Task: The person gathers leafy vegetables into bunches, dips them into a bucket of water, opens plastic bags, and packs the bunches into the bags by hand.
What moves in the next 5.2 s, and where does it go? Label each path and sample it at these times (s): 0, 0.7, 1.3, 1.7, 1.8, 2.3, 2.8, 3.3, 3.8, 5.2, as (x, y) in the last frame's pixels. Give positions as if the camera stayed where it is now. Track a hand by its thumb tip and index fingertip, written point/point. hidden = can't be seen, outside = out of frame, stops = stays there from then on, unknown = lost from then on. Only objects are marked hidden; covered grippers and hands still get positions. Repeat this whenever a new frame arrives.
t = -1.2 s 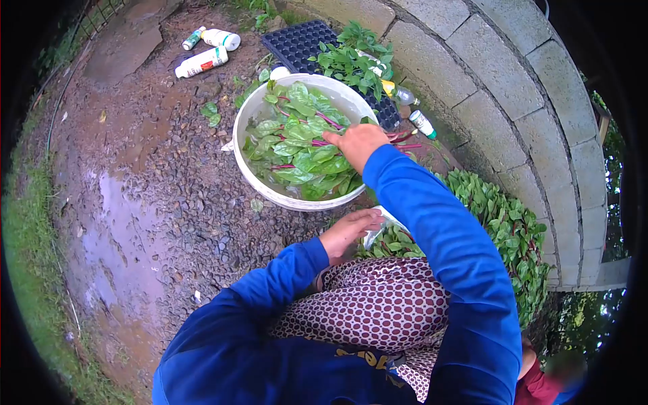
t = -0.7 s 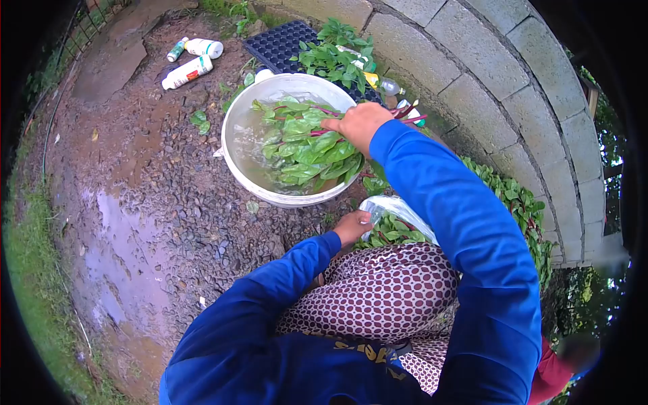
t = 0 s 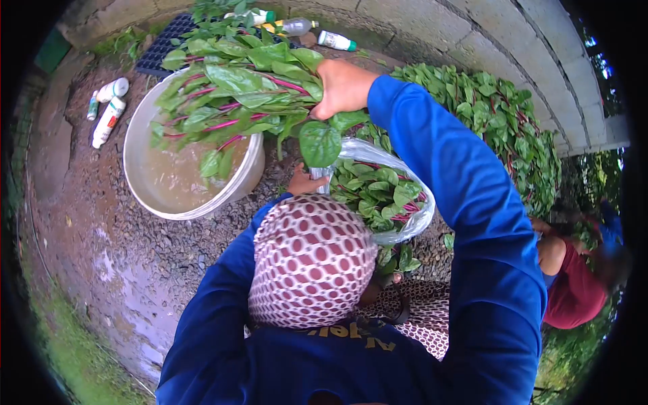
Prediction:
large bunch of red-stemmed greens: (243, 93) (362, 142) (354, 164) (366, 168) (360, 172) (378, 172) (399, 171) stops
clear plastic bag: (377, 192) (376, 209) (377, 177) (372, 167) (374, 172) (368, 180) (384, 171) (394, 167) (411, 165) (411, 165)
small red-stemmed leafy sprig: hidden (241, 101) (241, 101) (241, 101) (241, 101) (241, 101) (371, 111) hidden hidden hidden
small bunch of red-stemmed greens: hidden hidden hidden hidden hidden hidden hidden hidden (490, 119) (435, 107)
left hand: (327, 177)/(307, 167) (332, 129)/(341, 127) (343, 101)/(349, 101) (349, 111)/(353, 107) (351, 116)/(356, 113) (353, 127)/(351, 118) (350, 151)/(344, 143) (378, 120)/(368, 99) (449, 111)/(441, 111) (440, 107)/(445, 120)
right hand: (322, 112)/(306, 79) (402, 178)/(404, 147) (399, 201)/(388, 175) (412, 182)/(417, 177) (410, 188)/(416, 181) (311, 98)/(305, 60) (418, 126)/(410, 118) (447, 125)/(467, 100) (493, 134)/(490, 133) (437, 131)/(437, 123)

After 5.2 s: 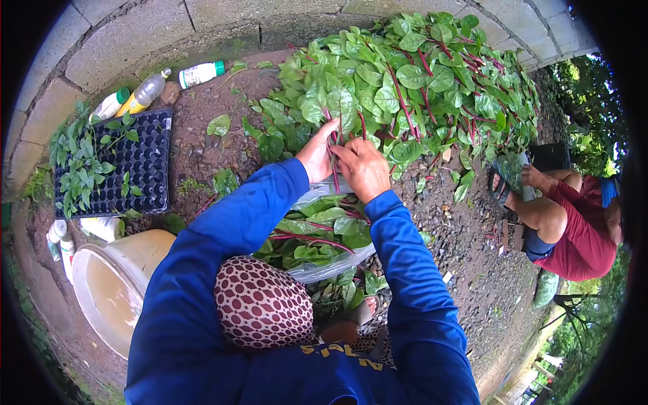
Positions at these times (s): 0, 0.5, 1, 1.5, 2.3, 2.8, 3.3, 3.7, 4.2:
small bunch of red-stemmed greens: (330, 124) (326, 125) (319, 131) (310, 131) (306, 129) (299, 134) (308, 132) (300, 129) (295, 130)
long red stem with leaves: (397, 89) (397, 89) (397, 89) (397, 89) (397, 89) (397, 89) (358, 87) (365, 102) hidden
left hand: (338, 121)/(353, 132) (336, 147)/(338, 146) (332, 157)/(334, 154) (326, 146)/(335, 144) (322, 149)/(331, 145) (319, 143)/(318, 145) (322, 130)/(329, 136) (320, 142)/(320, 140) (317, 148)/(318, 145)
right hand: (343, 161)/(338, 151) (441, 209)/(439, 200) (347, 121)/(350, 110) (380, 137)/(383, 127) (332, 158)/(329, 145) (403, 120)/(423, 121) (378, 139)/(382, 122) (376, 131)/(374, 134) (329, 116)/(331, 110)

